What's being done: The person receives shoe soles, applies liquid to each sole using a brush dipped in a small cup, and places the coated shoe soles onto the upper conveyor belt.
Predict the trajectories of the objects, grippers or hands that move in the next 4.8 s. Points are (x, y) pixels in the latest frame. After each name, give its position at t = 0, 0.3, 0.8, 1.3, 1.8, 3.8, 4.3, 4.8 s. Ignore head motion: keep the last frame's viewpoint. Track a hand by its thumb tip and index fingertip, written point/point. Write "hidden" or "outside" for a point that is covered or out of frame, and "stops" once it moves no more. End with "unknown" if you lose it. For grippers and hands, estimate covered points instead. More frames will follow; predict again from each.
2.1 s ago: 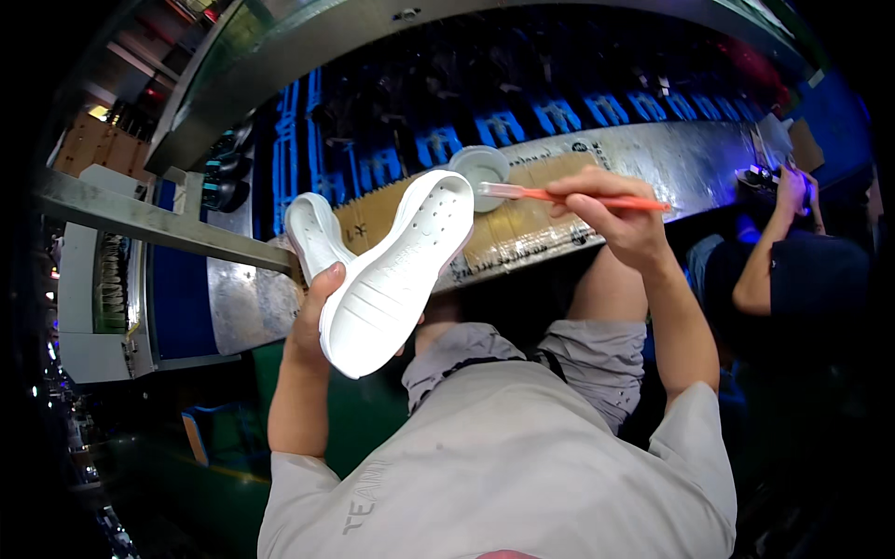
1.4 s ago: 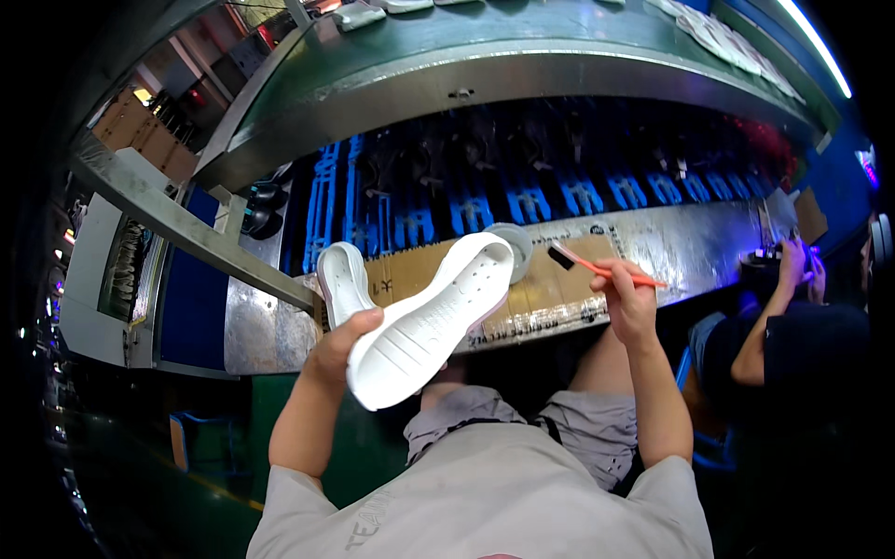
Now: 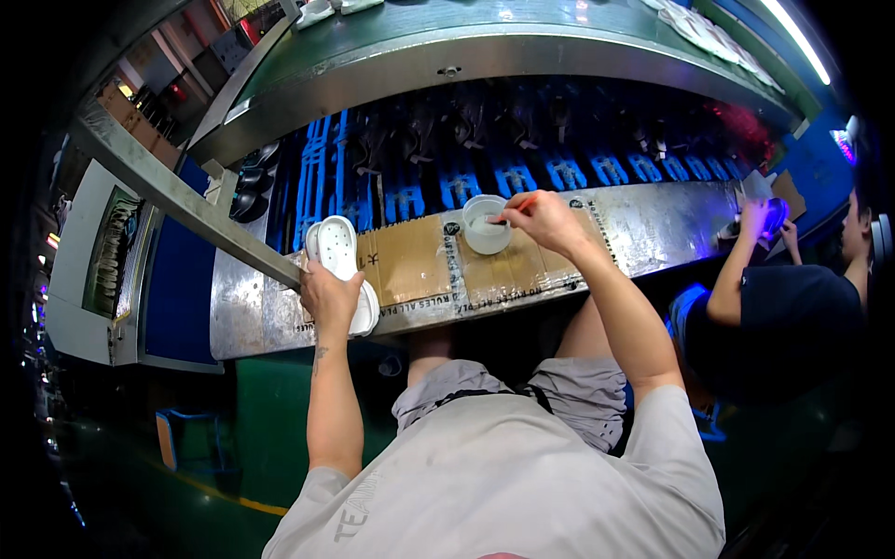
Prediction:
orange-handled brush: (512, 211) (529, 210) (500, 261) (488, 251) (493, 311) (536, 226) (531, 227) (506, 248)
white sole with pink trim: (338, 263) (366, 279) (430, 337) (407, 328) (365, 262) (284, 36) (284, 36) hidden
white sole with pink trim: hidden (320, 269) (320, 269) (320, 269) (320, 269) (327, 268) (370, 300) (406, 322)
left hand: (353, 276)/(321, 271) (349, 283)/(357, 266) (388, 329)/(440, 318) (363, 325)/(427, 303) (356, 301)/(362, 230) (344, 270)/(309, 270) (341, 283)/(370, 265) (369, 293)/(428, 297)
right hand: (505, 214)/(506, 216) (521, 211)/(519, 207) (495, 268)/(487, 265) (482, 257)/(477, 254) (484, 317)/(478, 313) (535, 232)/(529, 228) (521, 226)/(517, 221) (507, 250)/(496, 245)

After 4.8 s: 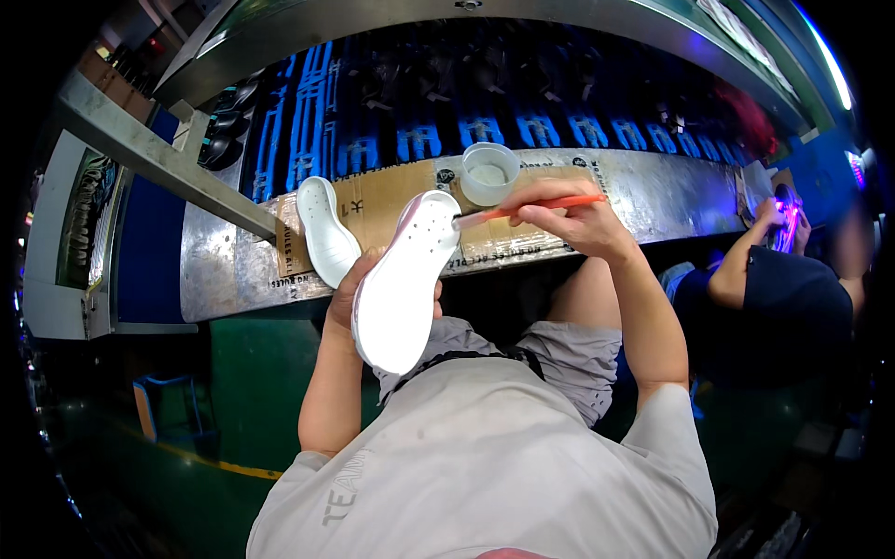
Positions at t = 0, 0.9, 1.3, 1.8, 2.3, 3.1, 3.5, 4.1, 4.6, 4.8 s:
orange-handled brush: (529, 208) (508, 279) (501, 255) (509, 218) (583, 230) (570, 246) (560, 198) (533, 188) (544, 191) (552, 187)
white sole with pink trim: (407, 282) (380, 207) (381, 187) (422, 209) (404, 248) outside outside hidden hidden hidden
white sole with pink trim: (327, 232) (327, 232) (327, 232) (327, 232) (327, 232) (327, 232) (332, 233) (348, 241) (351, 259) (361, 264)
left hand: (365, 248)/(432, 254) (340, 204)/(395, 187) (388, 223)/(368, 166) (393, 215)/(410, 191) (375, 267)/(393, 234) (332, 90)/(321, 72) (328, 262)/(298, 259) (331, 256)/(344, 244) (326, 274)/(364, 243) (324, 281)/(381, 244)
right hand: (529, 210)/(517, 204) (497, 281)/(490, 275) (494, 242)/(473, 259) (525, 203)/(493, 214) (601, 226)/(582, 230) (584, 239)/(567, 244) (559, 195)/(548, 196) (524, 186)/(522, 182) (538, 192)/(535, 188) (543, 189)/(536, 182)

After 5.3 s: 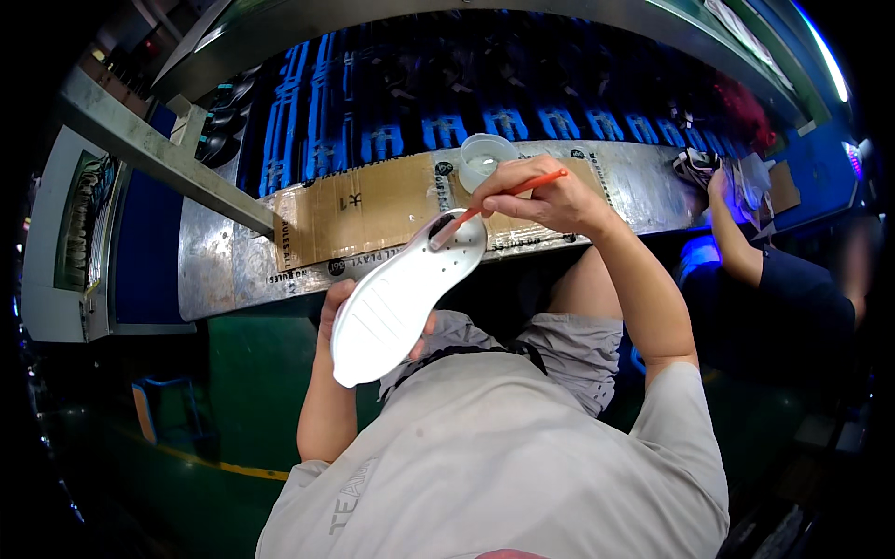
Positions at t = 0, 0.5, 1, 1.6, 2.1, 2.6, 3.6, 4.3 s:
orange-handled brush: (496, 200) (494, 224) (499, 264) (490, 199) (599, 211) (598, 238) stops
white sole with pink trim: (406, 296) (408, 239) (355, 190) (394, 197) outside outside outside outside
left hand: (340, 281)/(429, 276) (365, 266)/(412, 205) (362, 239)/(346, 168) (403, 251)/(390, 186) (201, 2)/outside outside outside (368, 13)/outside
right hand: (489, 207)/(478, 205) (489, 226)/(480, 223) (483, 259)/(476, 271) (509, 180)/(478, 194) (594, 213)/(590, 201) (596, 240)/(593, 228) (597, 236)/(593, 226) (600, 232)/(594, 216)

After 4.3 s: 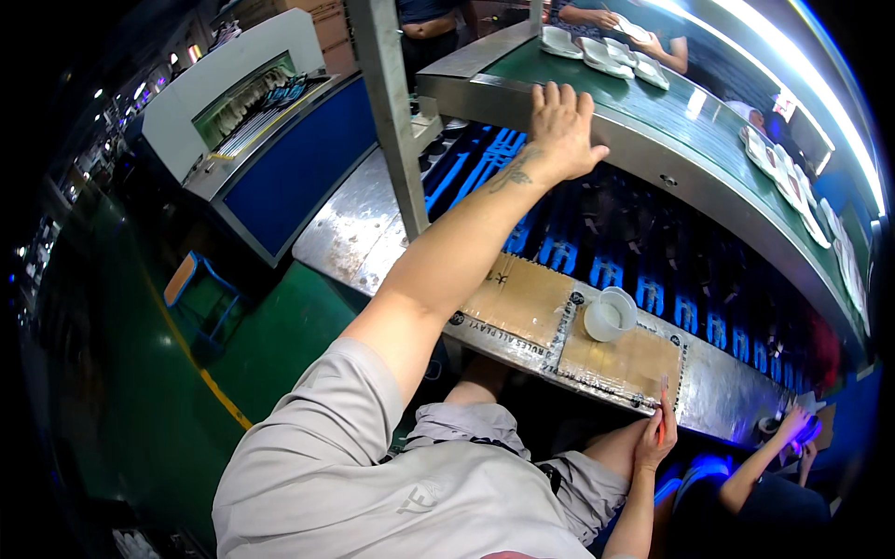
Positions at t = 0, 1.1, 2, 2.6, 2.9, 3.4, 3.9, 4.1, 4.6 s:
orange-handled brush: (661, 412) (664, 350) (668, 351) (556, 312) (500, 266) (498, 259) (550, 299) (547, 289) (546, 292)
stack of white and teal soles: hidden (448, 250) (448, 250) (448, 250) (454, 254) (463, 254) (518, 295) (514, 280) (493, 272)
stack of white and teal soles: hidden hidden (360, 169) (360, 169) (370, 225) (361, 257) (431, 298) (438, 271) (437, 235)
left hand: (604, 145)/(584, 97) (588, 153)/(585, 91) (496, 428)/(511, 396) (352, 240)/(329, 229) (391, 230)/(392, 223) (400, 269)/(386, 257) (465, 313)/(442, 287) (462, 285)/(442, 259) (474, 277)/(451, 253)
right hand: (662, 412)/(665, 398) (662, 350)/(666, 336) (664, 352)/(665, 341) (538, 321)/(543, 308) (463, 269)/(495, 262) (468, 265)/(489, 255) (528, 308)/(542, 291) (520, 293)/(542, 281) (530, 300)/(545, 283)

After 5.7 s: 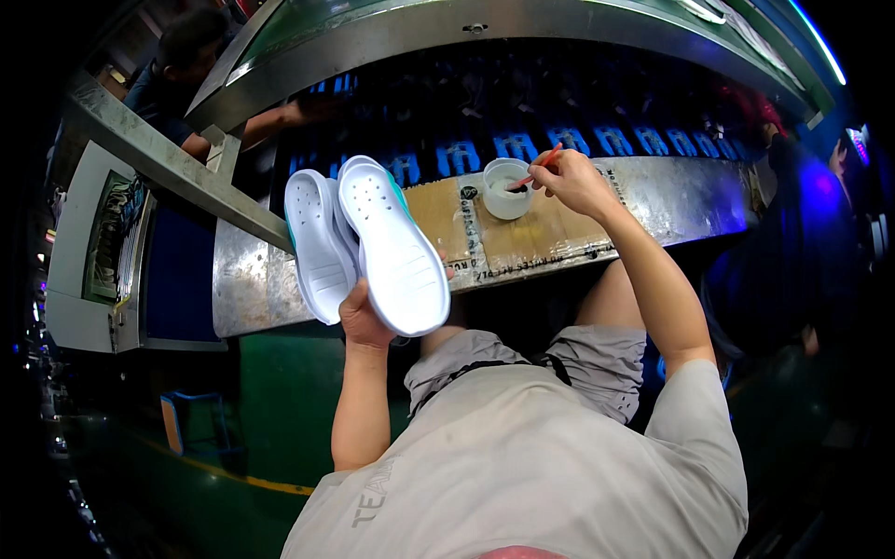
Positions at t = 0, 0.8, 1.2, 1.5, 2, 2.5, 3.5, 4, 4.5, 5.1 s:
orange-handled brush: (534, 170) (515, 236) (523, 267) (520, 259) (539, 222) (554, 206) (614, 235) (597, 251) (569, 203) (543, 169)
white sole with teal trim: (393, 246) (404, 223) (372, 198) (414, 213) (453, 256) (425, 311) (381, 68) hidden hidden outside
white sole with teal trim: (319, 246) (319, 246) (319, 246) (319, 246) (319, 246) (319, 246) (319, 246) (319, 246) (303, 240) (276, 277)
left hand: (359, 281)/(410, 233) (418, 295)/(419, 214) (440, 277)/(392, 189) (471, 298)/(451, 230) (448, 321)/(447, 242) (353, 285)/(455, 311) (297, 52)/(423, 38) (299, 91)/(309, 90) (327, 233)/(293, 239) (280, 251)/(300, 238)
right hand: (535, 165)/(536, 172) (519, 243)/(505, 231) (521, 268)/(509, 270) (526, 248)/(501, 258) (542, 220)/(522, 219) (552, 218)/(535, 211) (628, 236)/(614, 232) (607, 255)/(594, 255) (584, 212)/(573, 212) (544, 165)/(540, 167)

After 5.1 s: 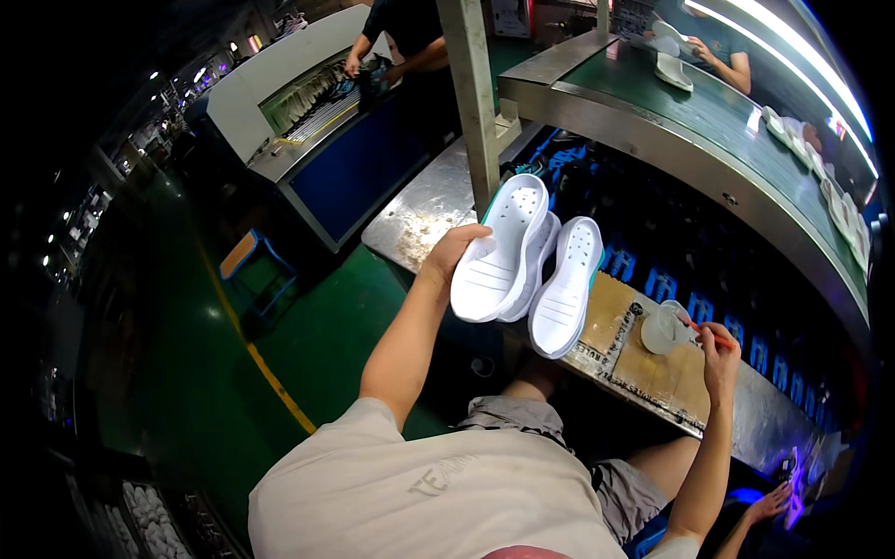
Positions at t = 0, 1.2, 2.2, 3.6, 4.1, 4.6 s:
orange-handled brush: (701, 330) (680, 358) (670, 374) (691, 405) (698, 389) (692, 333)
white sole with teal trim: (499, 249) (607, 361) (640, 292) (718, 93) hidden hidden
left hand: (492, 231)/(508, 235) (580, 326)/(615, 359) (622, 340)/(617, 259) (637, 65)/(634, 56) (513, 257)/(478, 236) (505, 244)/(498, 239)
right hand: (704, 328)/(699, 327) (684, 363)/(676, 355) (686, 367)/(660, 362) (701, 410)/(690, 404) (708, 393)/(698, 384) (697, 328)/(693, 331)

